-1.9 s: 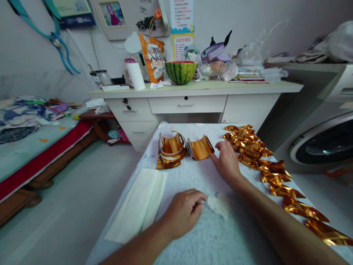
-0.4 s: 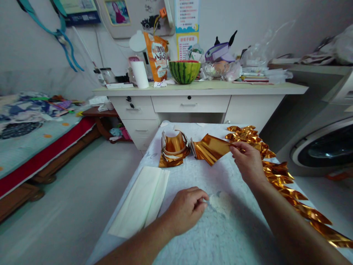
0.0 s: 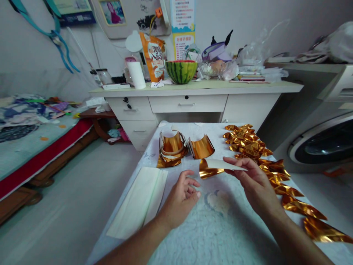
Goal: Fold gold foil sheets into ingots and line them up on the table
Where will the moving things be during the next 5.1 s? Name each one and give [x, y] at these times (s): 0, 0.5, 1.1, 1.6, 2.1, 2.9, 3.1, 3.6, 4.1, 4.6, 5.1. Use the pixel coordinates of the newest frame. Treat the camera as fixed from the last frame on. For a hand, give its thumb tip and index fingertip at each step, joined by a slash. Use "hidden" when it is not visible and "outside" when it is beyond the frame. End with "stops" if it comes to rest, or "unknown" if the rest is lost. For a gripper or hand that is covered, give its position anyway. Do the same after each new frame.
gold foil sheet: [216, 168] [209, 189] [206, 200] [206, 202] [207, 201] [206, 197] stops
left hand: [199, 193]/[195, 175] [194, 190]/[189, 166] [191, 191]/[201, 182] [195, 190]/[203, 192] [198, 194]/[195, 196] [194, 191]/[193, 194] [193, 192]/[193, 195] [194, 194]/[195, 197] [193, 194]/[196, 196] stops
right hand: [234, 168]/[237, 170] [231, 195]/[229, 192] [220, 207]/[224, 214] [214, 191]/[217, 200] [215, 190]/[215, 194] [217, 190]/[220, 189] [219, 192]/[220, 189] [222, 196]/[220, 192] [219, 197]/[220, 199] [220, 198]/[215, 201] [219, 198]/[213, 201]

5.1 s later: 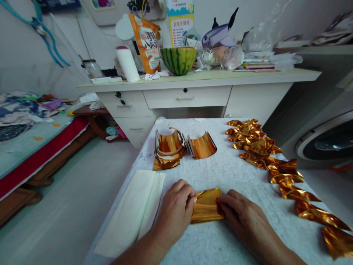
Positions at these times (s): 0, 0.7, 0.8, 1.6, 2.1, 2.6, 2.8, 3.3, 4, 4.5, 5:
left hand: [191, 198]/[195, 202] [190, 197]/[194, 201] [190, 197]/[193, 201] [191, 197]/[194, 201] [191, 196]/[197, 198] [201, 211]/[199, 205] [200, 213]/[202, 204] [205, 214]/[210, 210] [195, 214]/[200, 198] [192, 210]/[192, 195] [188, 197]/[189, 199]
right hand: [223, 205]/[216, 207] [222, 205]/[215, 207] [223, 205]/[216, 207] [222, 205]/[215, 206] [222, 205]/[215, 205] [222, 205]/[214, 204] [223, 207]/[214, 203] [227, 200]/[218, 199] [219, 207]/[209, 197] stops

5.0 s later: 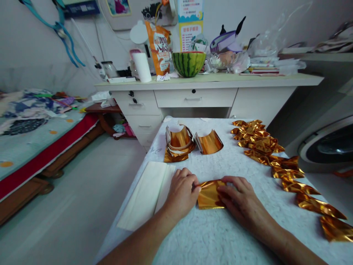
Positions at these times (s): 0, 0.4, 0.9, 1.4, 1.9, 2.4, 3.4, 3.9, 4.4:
left hand: [197, 187]/[198, 188] [196, 187]/[198, 190] [199, 189]/[199, 186] [202, 188]/[202, 187] [201, 185]/[202, 187] [200, 190]/[202, 182] [201, 188]/[202, 186] [202, 188]/[202, 187] [203, 189]/[202, 189]
right hand: [225, 196]/[217, 189] [219, 207]/[213, 192] [224, 202]/[214, 197] [225, 209]/[219, 203] [222, 201]/[215, 195] [220, 200]/[214, 194] [222, 200]/[215, 194] [221, 200]/[212, 193] [219, 200]/[210, 192]

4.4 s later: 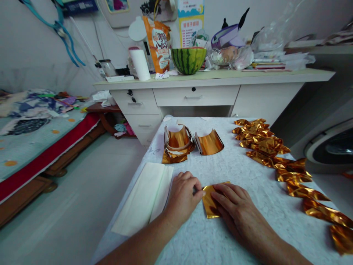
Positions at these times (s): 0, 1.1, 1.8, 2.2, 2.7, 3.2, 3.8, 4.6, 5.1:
gold foil sheet: [213, 200] [213, 200] [211, 200] [213, 200] [213, 201] [213, 201] [212, 200] [214, 199] [220, 198]
left hand: [202, 192]/[201, 192] [200, 189]/[203, 191] [209, 213]/[206, 193] [211, 220]/[207, 192] [202, 195]/[204, 190] [201, 189]/[202, 191] [199, 190]/[203, 188] [210, 216]/[205, 193] [210, 219]/[205, 194]
right hand: [219, 205]/[209, 195] [220, 203]/[210, 195] [218, 204]/[210, 195] [213, 209]/[210, 194] [214, 209]/[209, 195] [215, 209]/[209, 195] [216, 209]/[213, 192] [214, 207]/[212, 192] [229, 202]/[226, 174]

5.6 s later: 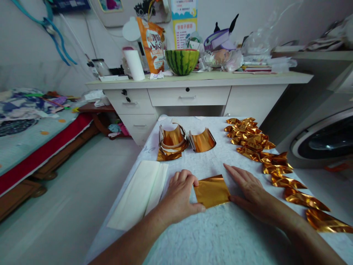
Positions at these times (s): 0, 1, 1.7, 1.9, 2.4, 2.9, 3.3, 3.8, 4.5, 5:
gold foil sheet: [212, 191] [211, 190] [207, 183] stops
left hand: [202, 211]/[198, 188] [209, 215]/[209, 203] [204, 194]/[201, 199] [203, 196]/[201, 202] [201, 194]/[202, 198] [199, 190]/[199, 195] [198, 189]/[197, 194] stops
right hand: [232, 192]/[225, 166] [226, 200]/[214, 197] [224, 189]/[213, 183] [223, 191]/[213, 188] [222, 190]/[218, 194] [220, 183]/[220, 190] stops

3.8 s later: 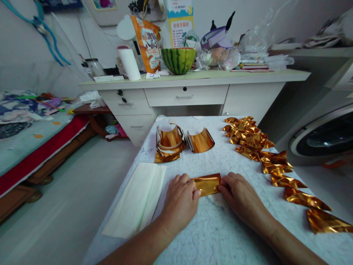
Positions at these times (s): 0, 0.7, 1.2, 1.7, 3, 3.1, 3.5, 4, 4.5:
right hand: [220, 185]/[221, 191] [220, 185]/[221, 191] [220, 184]/[221, 191] [221, 185]/[222, 186] [204, 191]/[209, 185] [207, 190]/[209, 182] [224, 184]/[220, 166] [234, 179]/[230, 171] [218, 189]/[215, 191]

